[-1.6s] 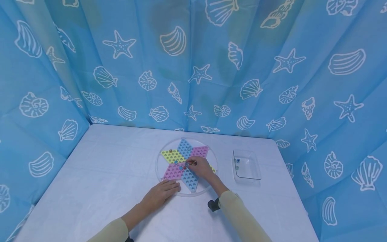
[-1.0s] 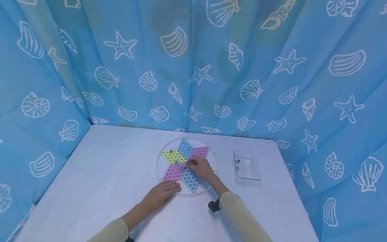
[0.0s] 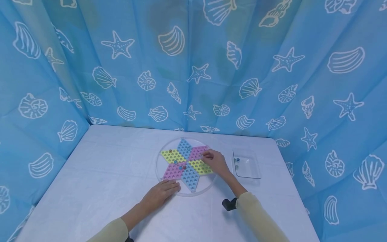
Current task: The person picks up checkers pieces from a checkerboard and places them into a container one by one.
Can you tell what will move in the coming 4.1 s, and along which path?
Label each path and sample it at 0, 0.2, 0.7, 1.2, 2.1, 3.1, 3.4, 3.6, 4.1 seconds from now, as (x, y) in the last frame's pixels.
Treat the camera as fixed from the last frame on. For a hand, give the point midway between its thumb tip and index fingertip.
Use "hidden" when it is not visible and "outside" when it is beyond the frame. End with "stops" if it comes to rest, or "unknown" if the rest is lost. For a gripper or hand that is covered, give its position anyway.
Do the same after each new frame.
light blue marble: (201, 157) (207, 154) (221, 152) (235, 154) (239, 160) (236, 160) stops
right hand: (205, 155) (210, 153) (223, 151) (236, 153) (241, 157) (238, 160) stops

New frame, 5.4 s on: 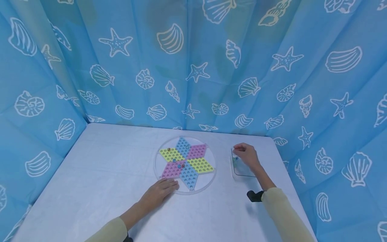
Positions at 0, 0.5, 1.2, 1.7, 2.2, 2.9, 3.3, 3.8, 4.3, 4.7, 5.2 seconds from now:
red marble: (183, 165) (183, 165) (183, 165) (183, 165) (183, 165) (183, 165) (183, 165) (185, 164) (193, 163) (202, 162) (217, 159)
right hand: (235, 147) (222, 148) (204, 156) (195, 161) (189, 163) (187, 164) (187, 164) (188, 163) (196, 161) (205, 160) (219, 157)

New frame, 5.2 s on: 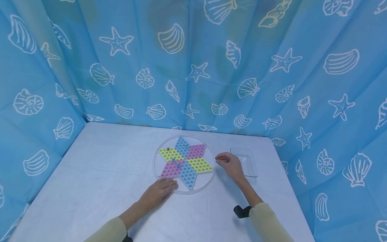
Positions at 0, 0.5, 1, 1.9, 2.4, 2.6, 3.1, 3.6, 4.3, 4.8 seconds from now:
red marble: (216, 159) (231, 159) (237, 160) (237, 161) (237, 161) (236, 161) (236, 161) (236, 162) hidden hidden
right hand: (218, 157) (233, 157) (239, 158) (238, 160) (238, 159) (237, 159) (237, 160) (237, 160) (237, 153) (227, 149)

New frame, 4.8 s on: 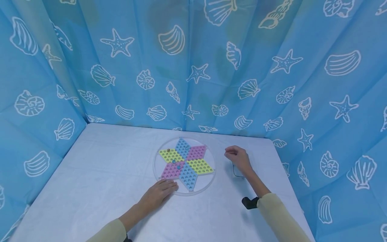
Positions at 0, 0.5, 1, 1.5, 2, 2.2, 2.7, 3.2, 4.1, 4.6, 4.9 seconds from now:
blue marble: (178, 167) (178, 167) (178, 167) (178, 167) (178, 167) (178, 167) (179, 167) (180, 166) (198, 158) (214, 155) (225, 157)
right hand: (227, 151) (212, 155) (199, 158) (190, 162) (186, 164) (183, 165) (182, 165) (184, 165) (202, 157) (216, 154) (227, 156)

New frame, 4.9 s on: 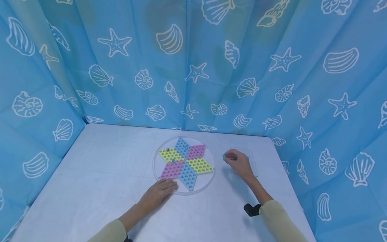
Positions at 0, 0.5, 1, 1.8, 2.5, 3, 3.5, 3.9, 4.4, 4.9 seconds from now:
blue marble: (224, 156) (237, 160) (236, 164) (235, 164) (234, 165) (234, 165) hidden hidden hidden (246, 164)
right hand: (226, 155) (239, 159) (238, 163) (236, 165) (236, 166) (236, 165) (235, 158) (230, 154) (221, 152) (211, 151)

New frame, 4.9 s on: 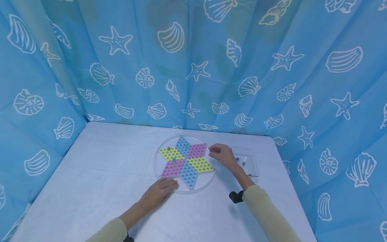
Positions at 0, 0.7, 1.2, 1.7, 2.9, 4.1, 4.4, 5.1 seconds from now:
pale glass marble: hidden hidden hidden hidden (189, 147) (203, 147) (210, 148) (231, 153)
right hand: (212, 150) (196, 147) (192, 147) (190, 147) (191, 146) (205, 146) (212, 147) (232, 151)

